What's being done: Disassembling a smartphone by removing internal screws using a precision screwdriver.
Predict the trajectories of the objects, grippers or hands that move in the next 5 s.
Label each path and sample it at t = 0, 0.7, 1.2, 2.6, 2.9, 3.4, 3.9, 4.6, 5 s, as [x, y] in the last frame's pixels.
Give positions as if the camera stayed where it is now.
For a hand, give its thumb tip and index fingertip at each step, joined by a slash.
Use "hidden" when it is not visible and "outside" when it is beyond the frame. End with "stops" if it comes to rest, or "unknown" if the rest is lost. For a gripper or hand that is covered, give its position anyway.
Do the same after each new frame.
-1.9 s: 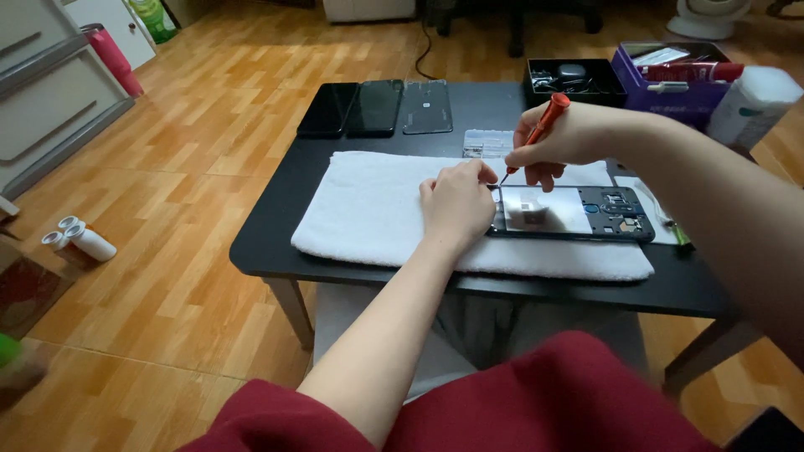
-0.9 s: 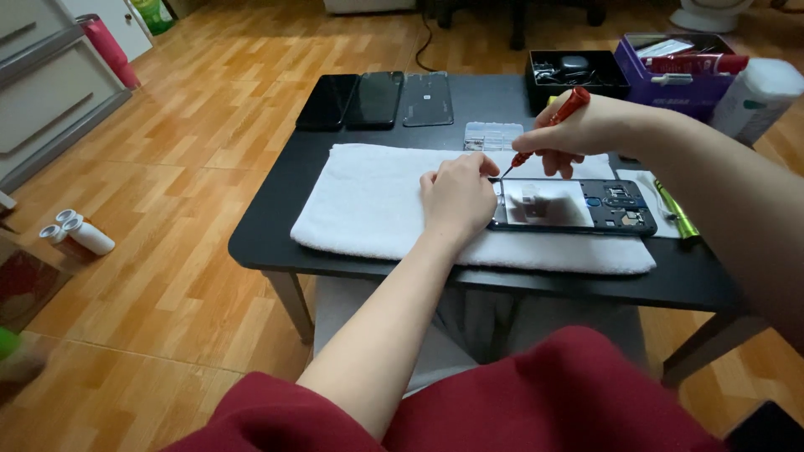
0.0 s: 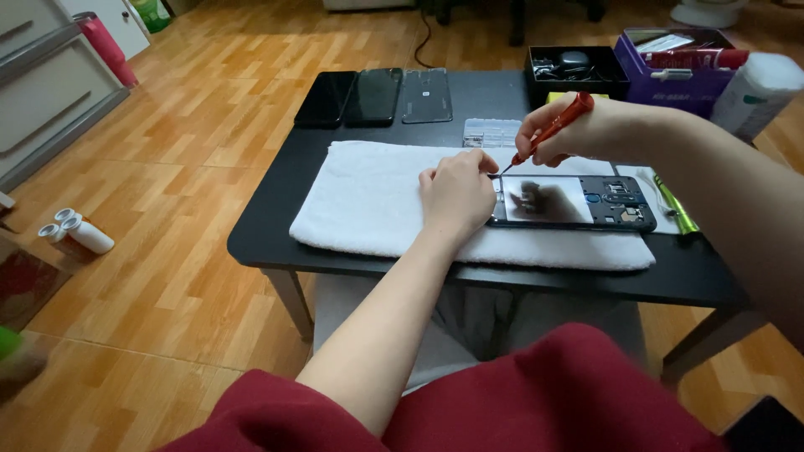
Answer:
red precision screwdriver: [550, 129] [550, 127] [545, 123] [567, 131] [575, 157] stops
left hand: [473, 179]/[496, 175] [480, 176]/[498, 175] [481, 175]/[500, 177] [494, 173]/[499, 174] [500, 167]/[503, 170] [494, 165]/[498, 174] [494, 167]/[502, 172] [499, 176]/[499, 171] [491, 175]/[495, 170]
right hand: [535, 161]/[522, 166] [523, 149]/[538, 159] [525, 160]/[517, 147] [533, 159]/[528, 143] [540, 157]/[545, 144] [540, 147]/[542, 147] stops

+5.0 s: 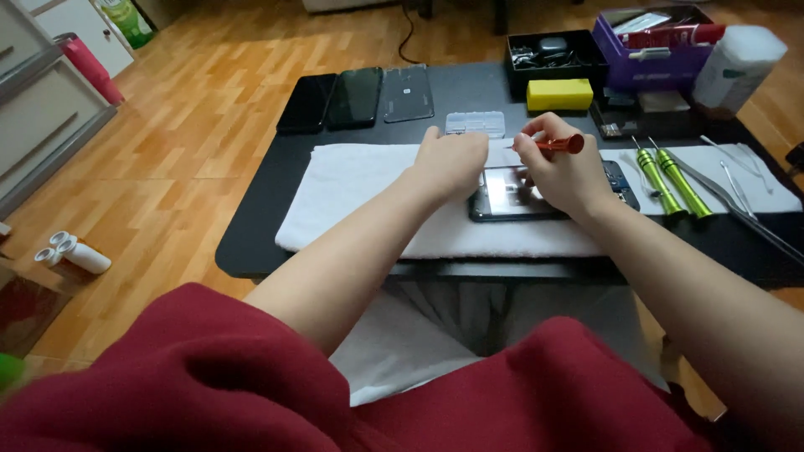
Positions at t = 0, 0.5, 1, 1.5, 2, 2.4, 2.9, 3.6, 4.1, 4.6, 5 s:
red precision screwdriver: [551, 146] [552, 147] [547, 151] [537, 154] [518, 165] stops
left hand: [474, 168]/[477, 163] [485, 168]/[481, 166] [478, 167]/[476, 168] [478, 157]/[485, 157] [474, 165]/[479, 163] [474, 168]/[478, 161] [466, 166]/[470, 161] [431, 145]/[431, 150] [451, 132]/[451, 137] [443, 136]/[445, 140] [440, 137]/[447, 141]
right hand: [519, 137]/[520, 137] [521, 137]/[521, 138] [513, 130]/[507, 142] [504, 134]/[498, 144] [500, 170]/[498, 153] [498, 171]/[497, 158] [500, 172]/[496, 158] stops

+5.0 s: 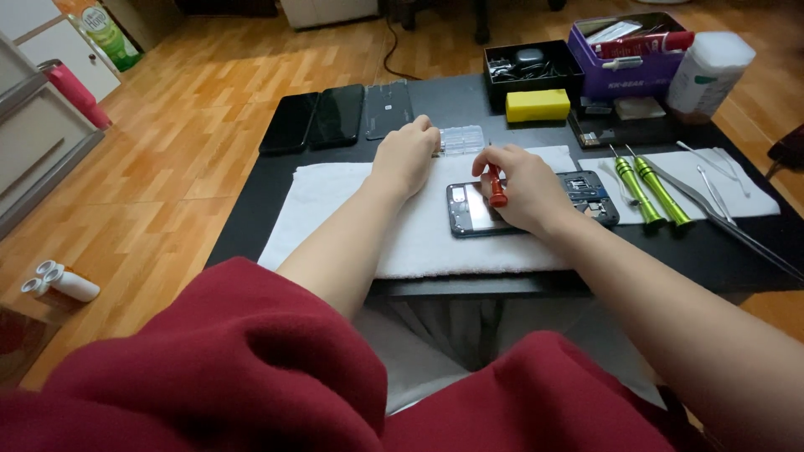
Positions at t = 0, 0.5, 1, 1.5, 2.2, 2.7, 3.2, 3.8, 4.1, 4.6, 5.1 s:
red precision screwdriver: [496, 185] [497, 180] [521, 125] [475, 125] [466, 127] [460, 127] [459, 128] [461, 130] [465, 129] stops
left hand: [422, 153]/[428, 157] [432, 145]/[438, 142] [434, 180]/[436, 154] [433, 182]/[440, 155] [435, 183]/[444, 165] [439, 183]/[445, 173] [437, 185]/[443, 173] [442, 184]/[446, 169] [438, 183]/[445, 169] [443, 183]/[452, 171] [444, 181]/[455, 177]
right hand: [486, 190]/[476, 174] [485, 180]/[472, 170] [495, 131]/[490, 149] [457, 125]/[455, 150] [437, 142]/[455, 160] [443, 163]/[445, 170] [434, 156]/[456, 164] [426, 157]/[442, 171] [429, 158]/[457, 157] [441, 170]/[449, 170] [447, 153]/[470, 154]

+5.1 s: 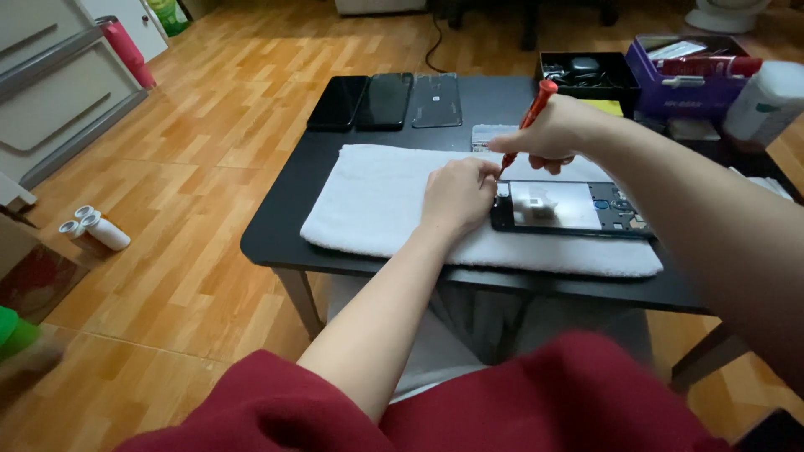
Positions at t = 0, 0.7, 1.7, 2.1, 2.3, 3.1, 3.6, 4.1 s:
right hand: [501, 147]/[524, 152] [497, 158]/[499, 163] [499, 158]/[499, 159] [506, 141]/[522, 156] [502, 154]/[512, 157] [490, 138]/[500, 153] [507, 161]/[510, 155] [496, 149]/[504, 166]

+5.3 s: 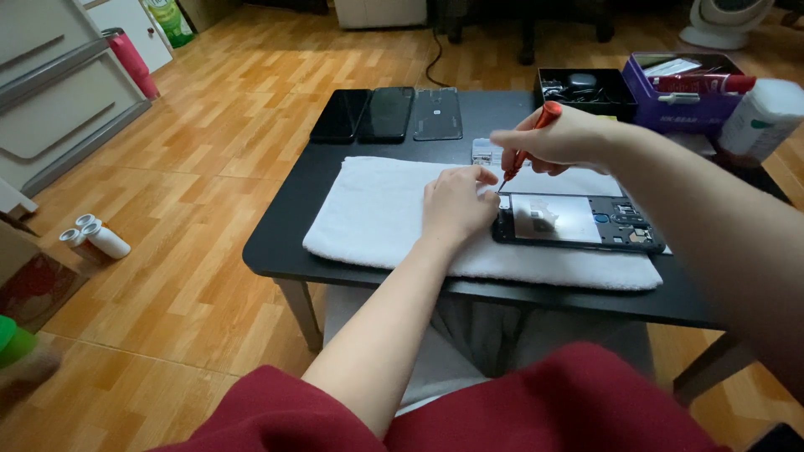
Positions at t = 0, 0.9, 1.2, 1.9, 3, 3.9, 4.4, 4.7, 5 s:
red precision screwdriver: [530, 141] [533, 141] [529, 139] [532, 145] [566, 174] [554, 185] stops
left hand: [489, 194]/[494, 183] [490, 194]/[498, 190] [489, 193]/[499, 191] [490, 193]/[498, 190] [497, 186]/[497, 189] [495, 183]/[496, 190] [497, 177]/[494, 184] [500, 180]/[495, 179] [498, 184]/[492, 182]
right hand: [495, 148]/[502, 166] [519, 179]/[504, 169] [499, 142]/[504, 160] [518, 180]/[504, 172] [542, 181]/[528, 174] [537, 186]/[528, 185] stops

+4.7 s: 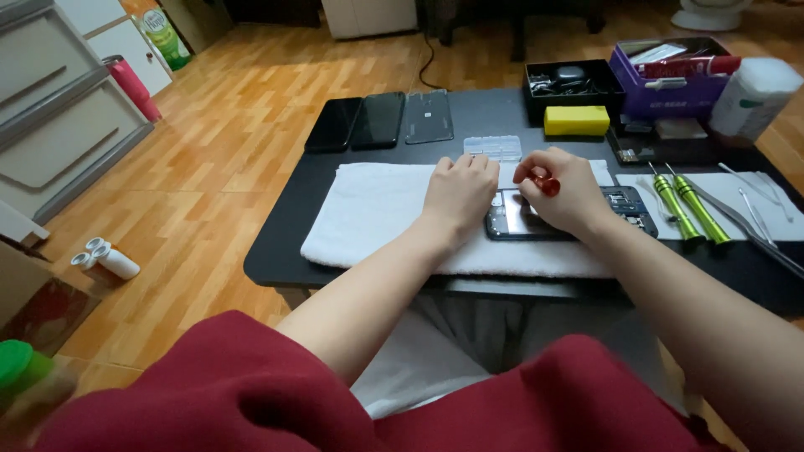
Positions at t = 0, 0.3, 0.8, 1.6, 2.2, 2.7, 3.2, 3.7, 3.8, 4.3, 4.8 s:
red precision screwdriver: [543, 182] [542, 185] [538, 187] [540, 189] [538, 189] [538, 189] [537, 189] [541, 175] [544, 164] [558, 150] [567, 152]
left hand: [489, 180]/[485, 179] [487, 184]/[482, 182] [481, 162]/[474, 168] [469, 157]/[472, 155] [468, 161]/[473, 159] [471, 161]/[473, 159] [469, 162]/[471, 161] [464, 165]/[474, 165] [464, 166]/[473, 164] [473, 161]/[472, 165] [474, 154]/[472, 164]
right hand: [525, 184]/[516, 180] [524, 187]/[515, 183] [525, 189]/[515, 188] [525, 190]/[515, 186] [525, 190]/[515, 187] [525, 190]/[514, 187] [524, 187]/[515, 186] [520, 179]/[514, 170] [525, 167]/[518, 158] [549, 141]/[546, 151] [561, 129]/[552, 154]

